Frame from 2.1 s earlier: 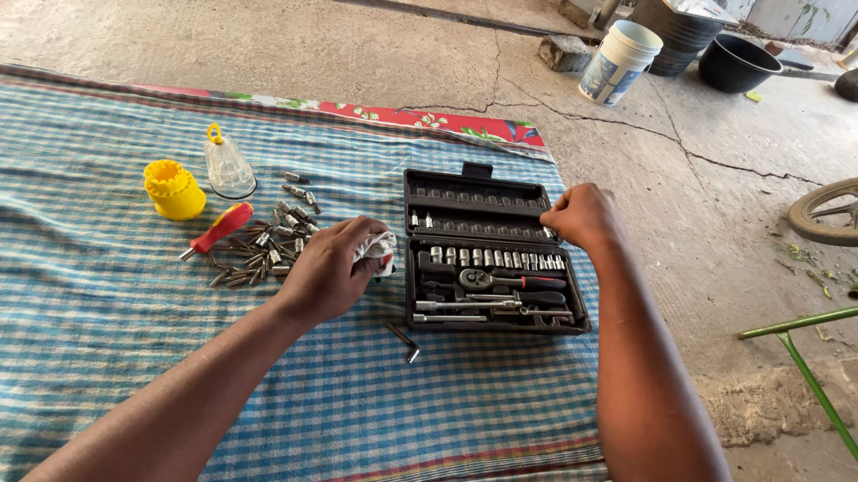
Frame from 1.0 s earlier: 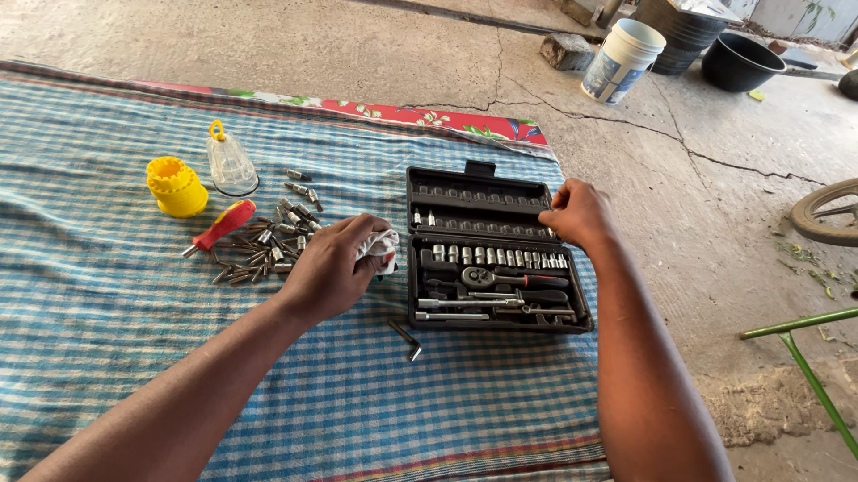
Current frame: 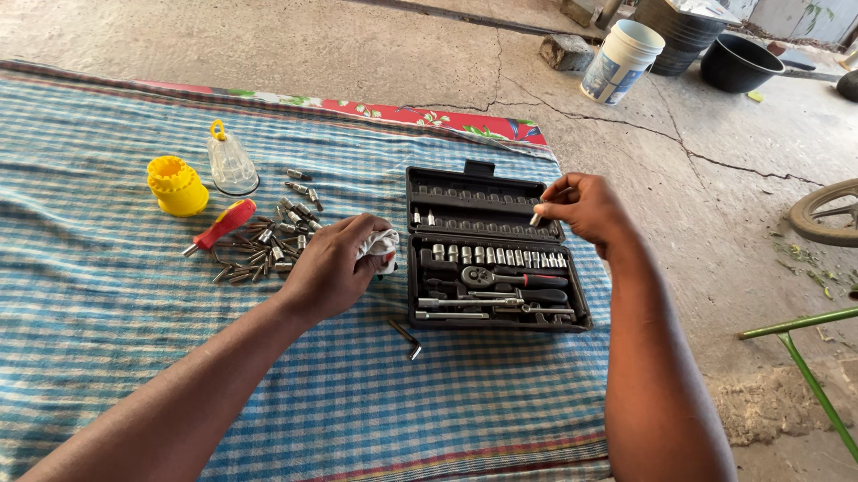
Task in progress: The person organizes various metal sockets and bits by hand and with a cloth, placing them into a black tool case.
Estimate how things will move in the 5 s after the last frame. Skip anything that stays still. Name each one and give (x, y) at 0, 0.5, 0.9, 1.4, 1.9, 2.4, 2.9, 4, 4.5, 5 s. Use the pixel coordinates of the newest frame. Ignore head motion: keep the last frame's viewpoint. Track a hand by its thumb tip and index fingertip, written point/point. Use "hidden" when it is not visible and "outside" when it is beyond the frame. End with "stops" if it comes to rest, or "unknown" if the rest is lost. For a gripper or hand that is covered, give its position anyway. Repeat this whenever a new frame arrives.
right hand: (538, 210)/(544, 202) (531, 217)/(531, 209) (523, 223)/(528, 217) (529, 231)/(535, 222) (528, 220)/(534, 216) (523, 220)/(534, 215) (518, 217)/(534, 209) (520, 220)/(530, 211) (528, 220)/(540, 209) (526, 227)/(532, 222)

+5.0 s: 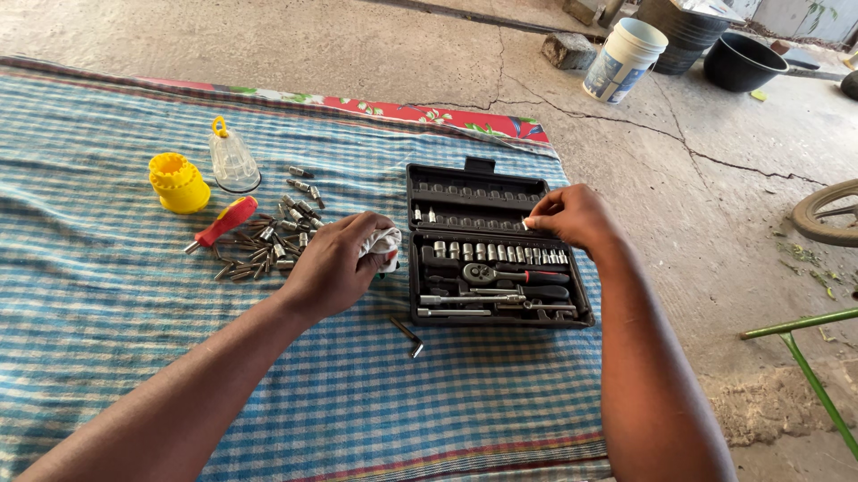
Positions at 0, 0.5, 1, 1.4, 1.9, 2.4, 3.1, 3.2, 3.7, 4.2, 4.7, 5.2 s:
crumpled white cloth: (383, 245) (372, 231) (370, 229) (362, 224) (373, 230) (373, 237) (378, 244) stops
chrome bit socket: hidden (494, 188) (404, 251) (403, 232) (403, 230) (402, 234) stops
left hand: (390, 254)/(390, 226) (387, 234)/(380, 212) (387, 233)/(380, 216) (377, 226)/(372, 215) (391, 241)/(386, 212) (396, 253)/(396, 217) (402, 256)/(398, 222) stops
right hand: (528, 225)/(535, 220) (503, 187)/(495, 183) (396, 266)/(396, 243) (417, 237)/(415, 227) (419, 234)/(421, 224) (416, 240)/(414, 228) (416, 238)/(412, 233) (418, 241)/(414, 235) (419, 238)/(415, 241) (414, 242)/(409, 230) stops

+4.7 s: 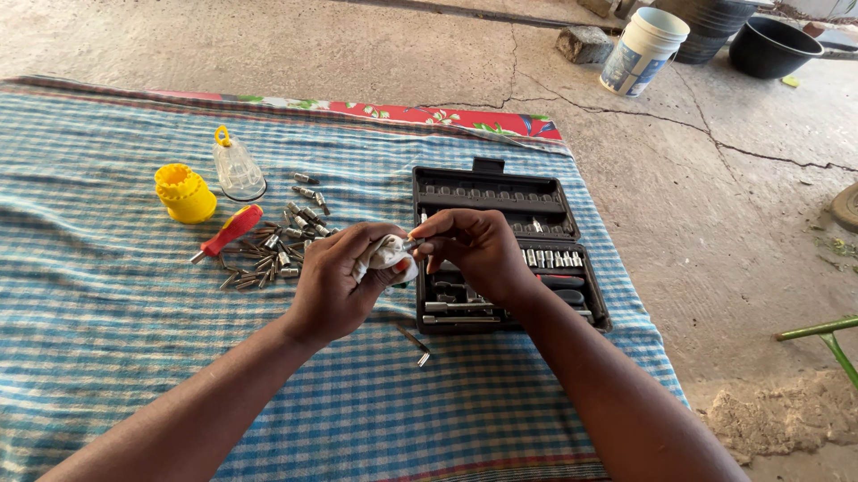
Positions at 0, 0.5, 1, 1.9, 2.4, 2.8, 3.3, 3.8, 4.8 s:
crumpled white cloth: (386, 254) (387, 255) (387, 255) (380, 247) (378, 240) (389, 252) (378, 249) (380, 248) (373, 236)
left hand: (410, 265)/(403, 233) (410, 263)/(402, 233) (410, 263)/(402, 233) (405, 254)/(399, 229) (396, 247)/(394, 223) (408, 270)/(404, 236) (397, 257)/(397, 236) (395, 258)/(391, 233) (393, 246)/(382, 214)
right hand: (425, 242)/(413, 238) (423, 242)/(413, 239) (423, 238)/(415, 244) (426, 232)/(417, 231) (416, 244)/(414, 240) (411, 244)/(411, 244) (406, 251)/(407, 246) (417, 243)/(410, 238) (423, 246)/(409, 241)

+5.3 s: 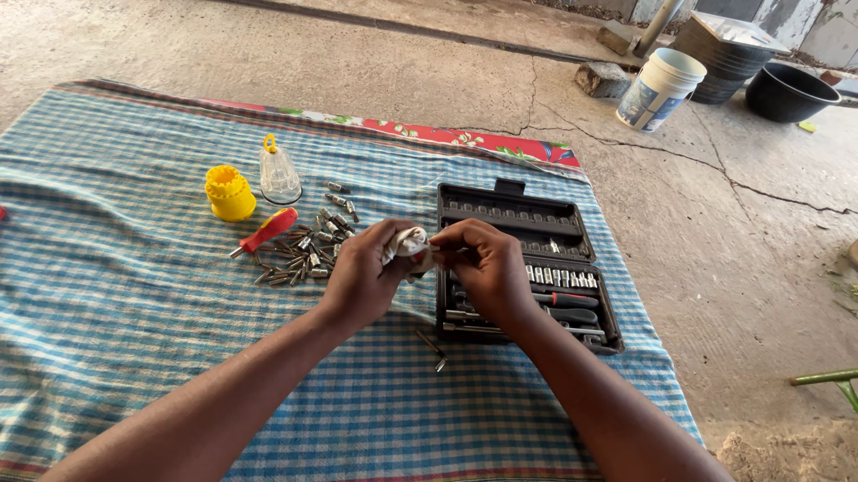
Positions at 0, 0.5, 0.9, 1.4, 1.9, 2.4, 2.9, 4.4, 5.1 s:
right hand: (442, 252)/(433, 245) (442, 252)/(434, 249) (434, 247)/(444, 270) (442, 249)/(432, 240) (431, 248)/(440, 259) (433, 251)/(447, 271) (438, 252)/(439, 252) (435, 255)/(446, 275) (456, 260)/(441, 248)

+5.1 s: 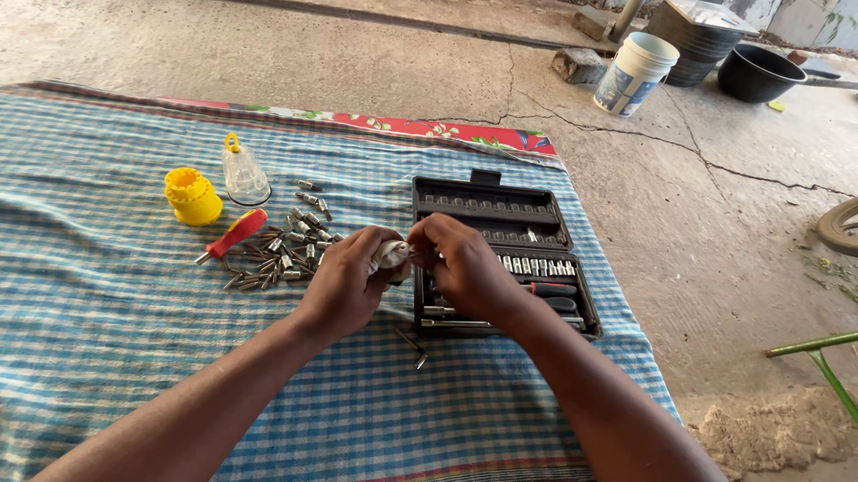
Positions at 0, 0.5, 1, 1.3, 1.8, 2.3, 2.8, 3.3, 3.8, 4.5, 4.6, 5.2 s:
crumpled white cloth: (391, 256) (387, 252) (391, 256) (391, 255) (390, 255) (364, 230) (259, 179) (246, 175) (263, 176) (368, 233) (371, 234) (381, 243)
chrome bit socket: (410, 249) (493, 193) (455, 229) (448, 228) stops
chrome bit socket: (310, 185) (310, 185) (310, 185) (310, 185) (310, 185) (310, 185) (310, 185) (310, 185) (320, 175) (415, 230) (412, 231) (406, 237)
left hand: (393, 270)/(396, 241) (395, 259)/(394, 239) (398, 263)/(398, 242) (400, 263)/(397, 241) (398, 261)/(398, 240) (375, 233)/(371, 217) (256, 161)/(260, 166) (219, 161)/(243, 161) (247, 169)/(267, 169) (382, 249)/(375, 206) (382, 246)/(375, 209) (393, 261)/(390, 221)
right hand: (433, 258)/(417, 247) (489, 200)/(477, 185) (455, 223)/(457, 214) (456, 226)/(448, 212) (463, 231)/(463, 224) (466, 233)/(451, 228) (406, 255)/(406, 248) (324, 184)/(319, 181) (321, 181)/(316, 169) (433, 239)/(428, 228) (429, 239)/(427, 228) (419, 244)/(418, 235)

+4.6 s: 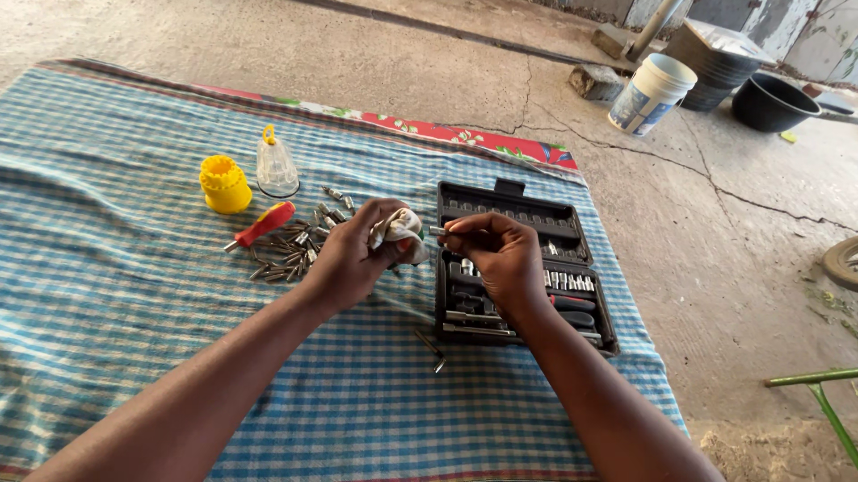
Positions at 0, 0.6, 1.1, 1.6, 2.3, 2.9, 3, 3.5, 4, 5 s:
crumpled white cloth: (399, 232) (409, 242) (411, 247) (413, 251) (416, 254) (413, 250) (410, 248) (415, 252) (405, 242) (416, 252)
chrome bit socket: (438, 232) (433, 237) (433, 242) (432, 247) (435, 252) (432, 247) (430, 247) (433, 247) (427, 242) (435, 247)
left hand: (409, 245)/(405, 208) (419, 260)/(419, 220) (416, 267)/(422, 227) (413, 266)/(420, 234) (414, 272)/(422, 236) (414, 261)/(418, 233) (415, 259)/(417, 234) (421, 268)/(424, 239) (414, 256)/(418, 235) (420, 263)/(423, 236)
right hand: (454, 241)/(454, 230) (446, 245)/(445, 236) (444, 249)/(437, 242) (438, 247)/(439, 254) (438, 251)/(444, 261) (436, 245)/(439, 254) (437, 246)/(440, 247) (436, 245)/(448, 264) (433, 249)/(434, 247) (437, 249)/(446, 268)

